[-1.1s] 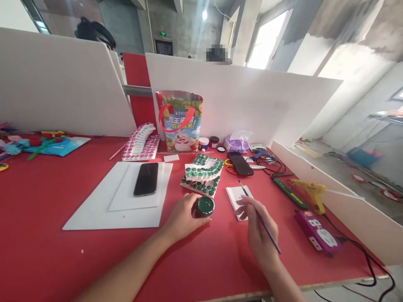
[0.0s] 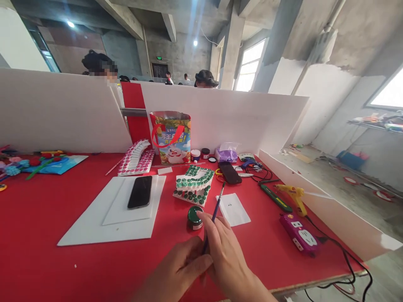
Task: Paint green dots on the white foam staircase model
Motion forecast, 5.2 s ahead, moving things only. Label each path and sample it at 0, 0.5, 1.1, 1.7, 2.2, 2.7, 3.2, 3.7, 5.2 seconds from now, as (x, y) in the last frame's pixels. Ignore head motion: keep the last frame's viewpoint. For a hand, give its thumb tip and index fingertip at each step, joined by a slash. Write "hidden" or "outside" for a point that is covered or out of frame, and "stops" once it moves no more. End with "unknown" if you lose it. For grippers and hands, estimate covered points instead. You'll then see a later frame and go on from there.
blue paintbrush: (213, 218) (151, 169) (168, 180) (162, 177) (151, 179) (161, 204) (170, 204) (174, 204) (174, 204)
black jar lid with white liner: (212, 159) (212, 159) (211, 157) (219, 161) (214, 209) (194, 206) (191, 212) (190, 211) (193, 215)
left hand: (217, 252)/(205, 266) (158, 175)/(158, 192) (169, 186)/(163, 200) (163, 186)/(164, 197) (153, 187)/(155, 179) (181, 224)/(177, 205) (196, 227)/(185, 207) (198, 222)/(188, 206) (196, 223)/(187, 206)
right hand: (205, 240)/(199, 209) (223, 174)/(221, 165) (210, 159)/(212, 156) (217, 165)/(220, 159) (221, 217)/(208, 199) (204, 216)/(191, 202) (200, 215)/(185, 210) (189, 223)/(198, 210) (192, 227)/(195, 209)

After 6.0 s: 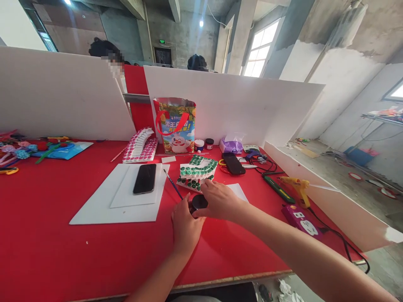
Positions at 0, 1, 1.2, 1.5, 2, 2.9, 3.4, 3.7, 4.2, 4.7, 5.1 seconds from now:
blue paintbrush: (178, 191) (152, 170) (153, 168) (158, 168) (162, 170) (176, 172) (207, 176) (250, 189) (245, 198) (248, 200) (238, 211)
green paint jar: (198, 207) (224, 160) (217, 149) (215, 147) (218, 145) stops
black jar lid with white liner: (200, 201) (224, 155) (217, 144) (215, 144) (218, 141) stops
white paper tissue: (238, 193) (238, 193) (238, 193) (238, 193) (238, 193) (238, 193) (238, 193) (238, 193) (238, 193) (229, 197) (219, 194)
left hand: (199, 211)/(191, 195) (169, 185)/(167, 183) (166, 180)/(166, 180) (169, 182)/(168, 181) (171, 183)/(172, 181) (178, 194)/(184, 190) (189, 209)/(195, 196) (195, 212)/(202, 207) (228, 196)/(222, 195) (231, 198)/(225, 196) (222, 196)/(217, 196)
right hand: (197, 215)/(202, 196) (221, 160)/(229, 158) (214, 148)/(219, 146) (211, 147)/(214, 143) (210, 154)/(214, 150) (176, 182)/(183, 193) (200, 178)/(204, 189) (246, 192)/(247, 197) (239, 202)/(244, 210) (240, 202)/(244, 213) (245, 216)/(241, 225)

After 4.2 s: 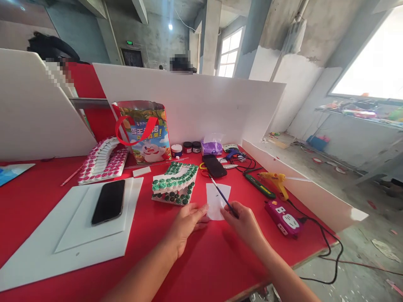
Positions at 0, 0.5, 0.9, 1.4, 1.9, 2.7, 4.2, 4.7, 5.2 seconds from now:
blue paintbrush: (227, 202) (229, 206) (221, 220) (219, 220) (216, 226) (218, 228) (222, 201) (222, 204) (228, 204)
white paper tissue: (217, 200) (208, 208) (197, 207) (194, 201) (192, 205) (193, 205) (207, 209) (205, 218) (206, 226)
left hand: (208, 204)/(203, 204) (210, 208)/(206, 206) (200, 208)/(196, 207) (193, 221)/(194, 203) (197, 221)/(192, 213) (194, 214)/(191, 216) (198, 209)/(204, 212) (198, 212)/(202, 212) (184, 226)/(199, 233)
right hand: (221, 208)/(227, 216) (221, 211)/(227, 221) (227, 225)/(225, 235) (228, 226)/(222, 226) (227, 229)/(218, 228) (225, 230)/(221, 239) (215, 209)/(223, 216) (217, 211)/(220, 217) (221, 216)/(220, 209)

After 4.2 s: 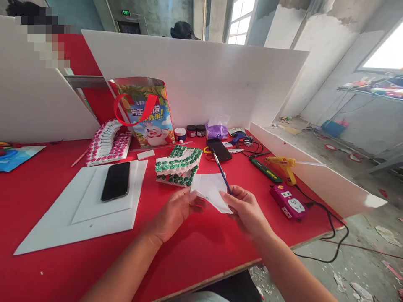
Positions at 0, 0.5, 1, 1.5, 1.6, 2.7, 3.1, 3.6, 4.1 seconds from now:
blue paintbrush: (227, 184) (226, 186) (233, 187) (250, 184) (246, 182) (217, 204) (217, 207) (217, 212) (217, 212)
white paper tissue: (210, 190) (209, 199) (209, 206) (212, 202) (212, 201) (199, 182) stops
left hand: (201, 190)/(207, 193) (201, 193)/(205, 193) (187, 206)/(202, 213) (199, 216)/(201, 192) (200, 211)/(207, 194) (199, 192)/(193, 187) (197, 184)/(194, 183) stops
right hand: (219, 191)/(227, 198) (221, 193)/(223, 199) (224, 198)/(224, 192) (230, 201)/(235, 207) (227, 200)/(232, 205) (222, 210)/(217, 217) (226, 214)/(215, 206) (221, 215)/(220, 232) (222, 217)/(220, 228)

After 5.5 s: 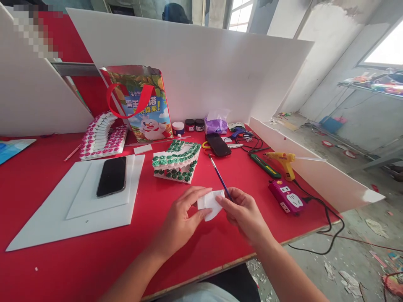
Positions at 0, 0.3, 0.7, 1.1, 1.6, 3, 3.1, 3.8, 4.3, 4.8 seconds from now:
blue paintbrush: (224, 186) (222, 188) (225, 186) (223, 190) (218, 191) (217, 208) (217, 209) (216, 211) (217, 209) (220, 207)
white paper tissue: (211, 204) (208, 203) (208, 198) (207, 200) (206, 211) (197, 188) (197, 189) (193, 189) stops
left hand: (211, 208)/(214, 190) (203, 190)/(209, 195) (210, 198)/(209, 192) (201, 204)/(210, 200) (198, 200)/(205, 191) (193, 189)/(187, 183) (193, 189)/(186, 184) (187, 185)/(185, 184) (176, 182)/(190, 181) (193, 188)/(193, 183)
right hand: (217, 194)/(220, 199) (215, 200)/(215, 201) (219, 195)/(224, 204) (226, 189)/(221, 203) (211, 202)/(213, 205) (225, 217)/(217, 217) (226, 218)/(217, 216) (226, 218)/(217, 210) (227, 217)/(218, 208) (228, 215)/(219, 215)

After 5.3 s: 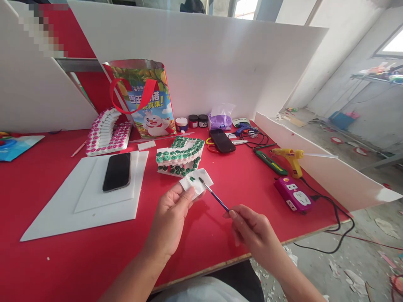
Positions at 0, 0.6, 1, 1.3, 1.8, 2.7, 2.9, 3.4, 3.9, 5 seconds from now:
blue paintbrush: (224, 206) (227, 207) (230, 207) (228, 208) (225, 213) (227, 209) (228, 209) (225, 211) (228, 212) (248, 176)
white paper tissue: (196, 183) (197, 187) (194, 186) (195, 186) (195, 185) (196, 186) (197, 186) (196, 184) (191, 182) (237, 188)
left hand: (198, 183)/(199, 175) (195, 185)/(198, 181) (192, 186)/(194, 185) (192, 186)/(197, 180) (192, 185)/(197, 178) (191, 191)/(193, 181) (192, 191)/(192, 180) (197, 187)/(196, 186) (193, 183)/(192, 182) (149, 191)/(212, 191)
right hand: (231, 210)/(224, 222) (234, 214)/(229, 216) (240, 216)/(233, 213) (236, 215)/(232, 228) (230, 216)/(232, 237) (235, 216)/(231, 221) (237, 217)/(232, 220) (237, 220)/(227, 219) (237, 218)/(233, 224) (242, 192)/(253, 199)

